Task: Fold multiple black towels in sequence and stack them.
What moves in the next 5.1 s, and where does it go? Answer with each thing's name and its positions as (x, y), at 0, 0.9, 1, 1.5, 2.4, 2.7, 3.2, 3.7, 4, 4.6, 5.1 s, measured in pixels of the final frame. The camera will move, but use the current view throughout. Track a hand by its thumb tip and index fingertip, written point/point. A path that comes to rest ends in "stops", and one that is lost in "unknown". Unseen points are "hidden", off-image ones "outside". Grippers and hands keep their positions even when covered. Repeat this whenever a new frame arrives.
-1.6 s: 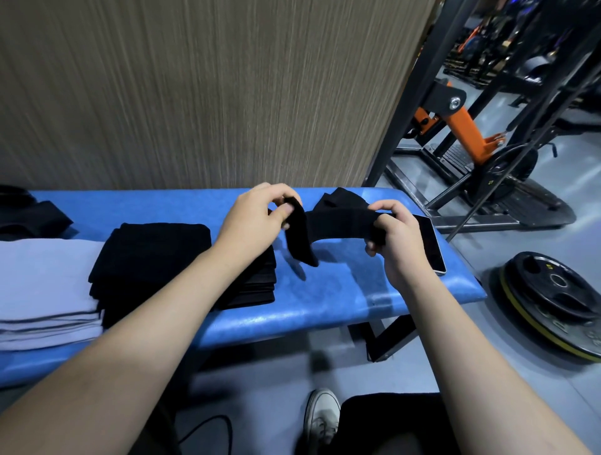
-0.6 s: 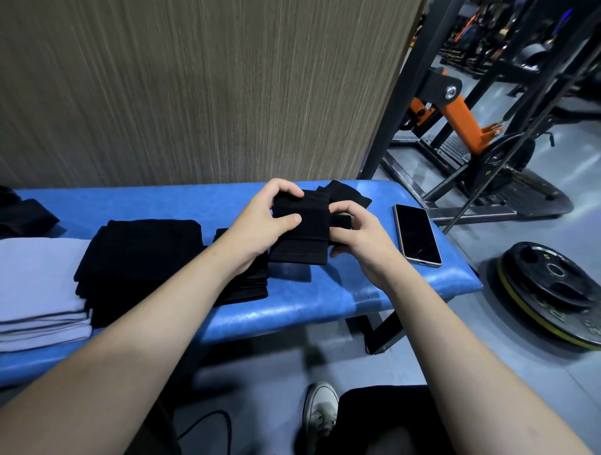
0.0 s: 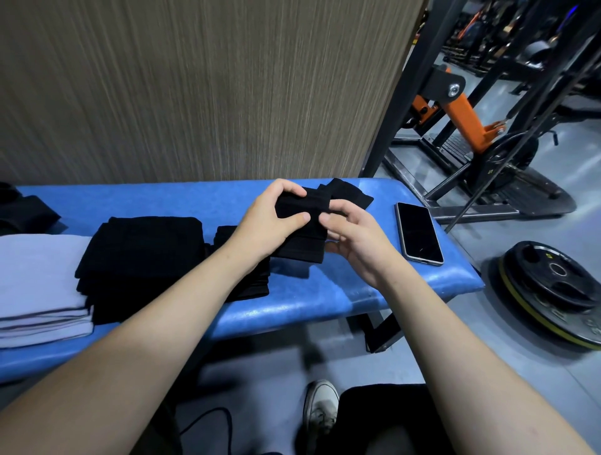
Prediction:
black wrist wrap with strap: (302, 225) (255, 226) (251, 229) (243, 239) (232, 237) stops
black wrist wrap with strap: (347, 192) (347, 192) (347, 192) (347, 192) (337, 192) (342, 192) (340, 190) (337, 201) (345, 204) (335, 193) (308, 195)
left hand: (308, 215)/(305, 195) (239, 235)/(240, 212) (235, 241)/(235, 216) (230, 248)/(230, 225) (249, 219)/(252, 207) (271, 211)/(273, 195) (305, 211)/(304, 186) (330, 204)/(319, 188) (335, 206)/(327, 192) (315, 184)/(319, 171) (300, 191)/(303, 187)
right hand: (321, 219)/(315, 214) (269, 238)/(266, 220) (264, 240)/(260, 222) (251, 253)/(242, 233) (332, 211)/(334, 200) (341, 211)/(352, 195) (333, 201)/(343, 183) (330, 221)/(339, 195) (337, 227)/(346, 194) (332, 210)/(335, 200) (319, 224)/(325, 210)

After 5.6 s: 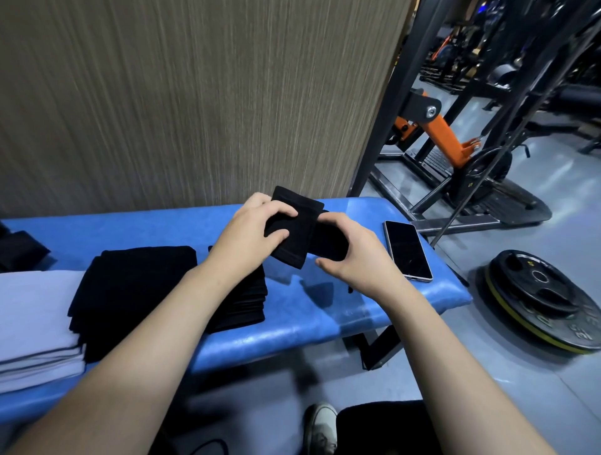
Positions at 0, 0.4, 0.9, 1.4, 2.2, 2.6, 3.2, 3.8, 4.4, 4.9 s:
black wrist wrap with strap: (296, 227) (313, 235) (318, 240) (313, 236) (315, 239) (329, 245) (323, 245) (316, 240) (313, 246) (224, 254)
left hand: (286, 231)/(296, 213) (320, 243)/(313, 223) (302, 230)/(302, 192) (283, 221)/(300, 211) (287, 224)/(296, 216) (306, 225)/(316, 227) (304, 236)/(311, 224) (297, 228)/(293, 208) (294, 256)/(298, 231) (227, 261)/(231, 234)
right hand: (318, 260)/(317, 220) (306, 256)/(304, 225) (305, 260)/(308, 209) (327, 266)/(322, 229) (338, 257)/(333, 223) (330, 251)/(329, 216) (323, 251)/(325, 214) (324, 244)/(323, 227) (312, 261)/(310, 231) (247, 262)/(245, 234)

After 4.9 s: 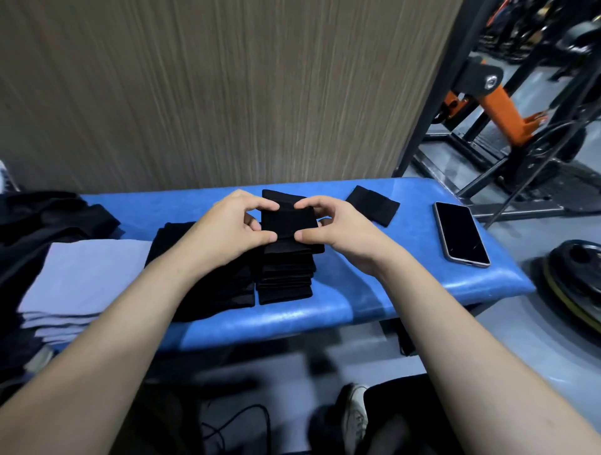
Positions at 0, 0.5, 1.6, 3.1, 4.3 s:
black wrist wrap with strap: (290, 221) (272, 239) (312, 219) stops
black wrist wrap with strap: (373, 205) (373, 205) (367, 201) (376, 199) (356, 177)
left hand: (278, 236)/(281, 210) (276, 239)/(274, 223) (314, 207)/(322, 207) (366, 221)/(375, 203) (346, 195)/(350, 171)
right hand: (297, 237)/(295, 211) (285, 253)/(285, 228) (364, 206)/(383, 201) (370, 227)/(384, 189) (379, 219)/(388, 172)

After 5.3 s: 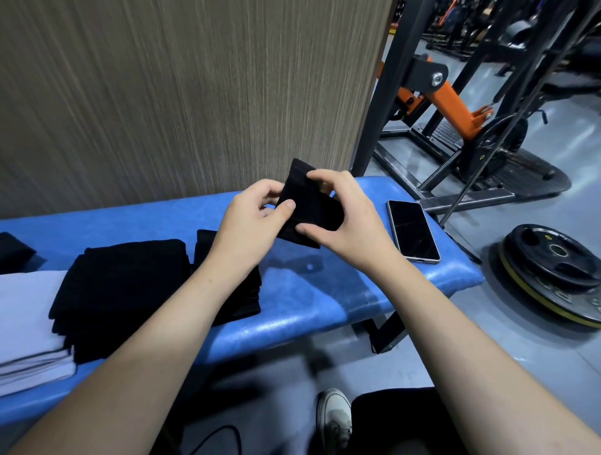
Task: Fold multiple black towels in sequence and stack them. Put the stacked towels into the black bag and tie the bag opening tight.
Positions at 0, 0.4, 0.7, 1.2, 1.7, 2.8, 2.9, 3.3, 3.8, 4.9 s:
black wrist wrap with strap: (305, 205) (293, 202) (288, 200) (299, 197) (295, 210) (225, 238) (225, 240) (220, 250) (213, 254) (213, 254)
left hand: (289, 204)/(297, 198) (276, 196)/(281, 168) (271, 196)/(289, 180) (296, 201)/(304, 193) (286, 209)/(285, 203) (212, 240)/(211, 222) (212, 243)/(214, 228) (211, 246)/(215, 236) (214, 258)/(216, 236) outside
right hand: (301, 228)/(310, 177) (312, 232)/(322, 174) (308, 241)/(313, 200) (311, 220)/(319, 183) (288, 232)/(293, 200) (245, 235)/(248, 225) (244, 241)/(247, 231) (235, 243)/(236, 229) (213, 277)/(216, 236) outside

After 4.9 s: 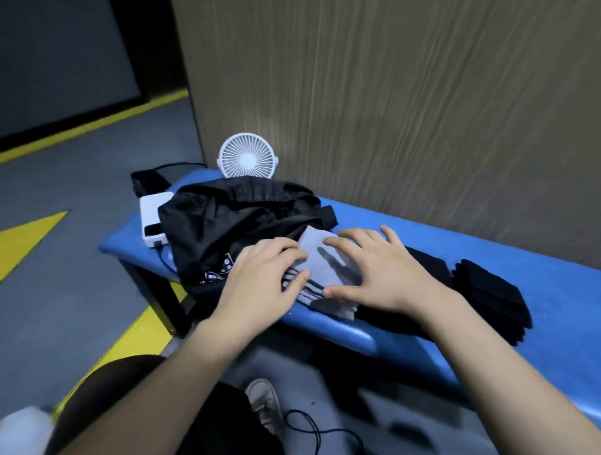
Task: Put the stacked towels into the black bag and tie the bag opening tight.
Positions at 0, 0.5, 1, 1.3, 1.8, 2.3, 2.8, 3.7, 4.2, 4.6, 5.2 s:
stack of folded lavender towels: (321, 267) (307, 272) (304, 276) (300, 282) (293, 299) (319, 286) (255, 212) (244, 189) (247, 194) (247, 201) (280, 176)
left hand: (306, 273)/(304, 259) (298, 288)/(300, 255) (298, 293)/(292, 275) (296, 306)/(294, 326) (304, 301)/(311, 306) (304, 283)/(311, 260) (236, 191)/(219, 142) (211, 178)/(210, 124) (218, 196)/(247, 170) (225, 207)/(247, 176) (241, 223)/(239, 186)
right hand: (323, 293)/(325, 239) (304, 322)/(307, 235) (297, 315)/(307, 242) (293, 314)/(307, 246) (278, 344)/(302, 260) (326, 276)/(317, 252) (269, 197)/(282, 150) (267, 179)/(271, 139) (267, 187)/(279, 150) (260, 215)/(260, 177) (286, 196)/(288, 155)

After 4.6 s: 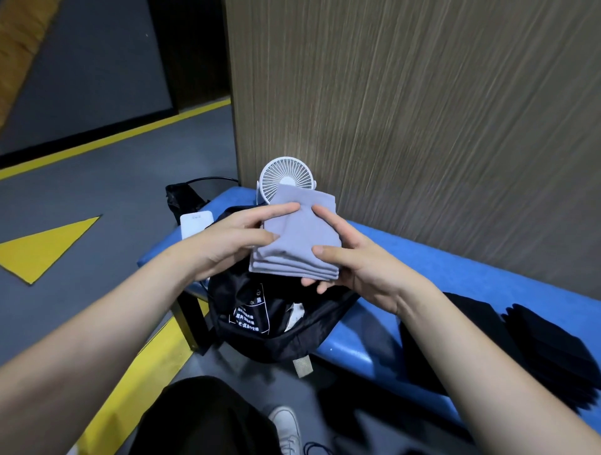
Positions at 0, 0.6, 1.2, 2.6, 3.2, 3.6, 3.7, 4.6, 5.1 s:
stack of folded lavender towels: (297, 233) (326, 205) (308, 208) (302, 252) (294, 250) (297, 253) (294, 250) (324, 267) (324, 267)
black drawstring bag: (277, 300) (277, 300) (277, 275) (289, 275) (294, 277) (301, 281) (302, 280) stops
left hand: (279, 240)/(301, 209) (288, 253)/(286, 215) (256, 262)/(276, 263) (252, 293)/(260, 296) (285, 281)/(293, 276) (286, 288)/(290, 284) (291, 284)/(297, 276) (464, 338)/(457, 311) (455, 342)/(445, 315)
right hand: (314, 251)/(313, 210) (335, 229)/(339, 187) (317, 232)/(318, 192) (311, 269)/(317, 255) (297, 256)/(296, 231) (297, 256)/(302, 231) (298, 261)/(303, 234) (491, 388)/(486, 313) (451, 406)/(449, 295)

